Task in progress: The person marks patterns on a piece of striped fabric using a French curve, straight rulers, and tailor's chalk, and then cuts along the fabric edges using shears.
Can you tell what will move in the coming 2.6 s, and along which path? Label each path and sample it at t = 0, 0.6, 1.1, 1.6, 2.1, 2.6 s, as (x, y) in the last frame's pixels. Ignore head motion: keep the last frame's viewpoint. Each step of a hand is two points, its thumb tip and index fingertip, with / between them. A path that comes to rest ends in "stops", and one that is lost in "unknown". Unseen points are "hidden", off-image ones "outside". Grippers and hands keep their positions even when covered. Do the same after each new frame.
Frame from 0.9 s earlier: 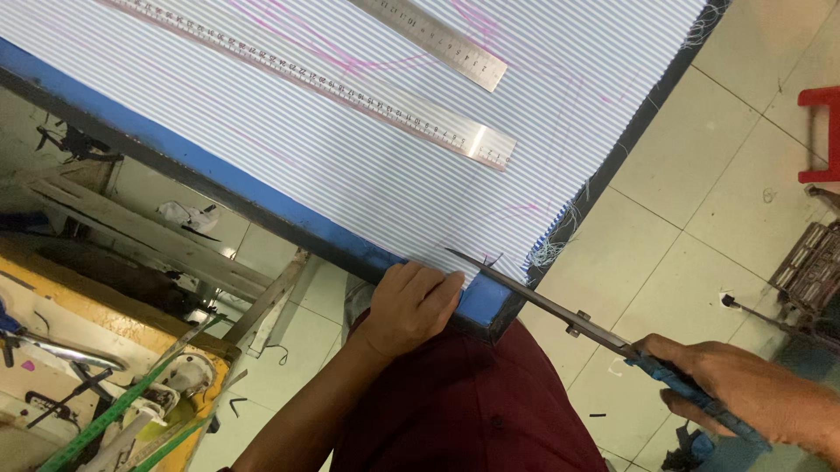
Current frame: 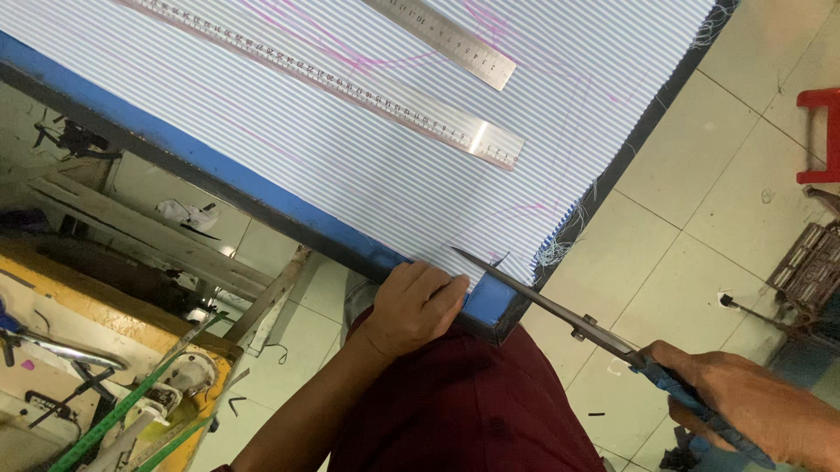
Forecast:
large tailor's shears with blue handles: (604, 338) (525, 402) (379, 394) (349, 361) (336, 339) (332, 338)
left hand: (461, 281)/(464, 281) (439, 263)/(442, 259) (412, 240)/(420, 243) (414, 252)/(425, 251) (444, 224)/(536, 197) (440, 227)/(532, 199)
right hand: (681, 407)/(637, 389) outside/(533, 453) (329, 456)/(331, 423) (288, 396)/(296, 381) (260, 374)/(265, 366) (247, 362)/(270, 353)

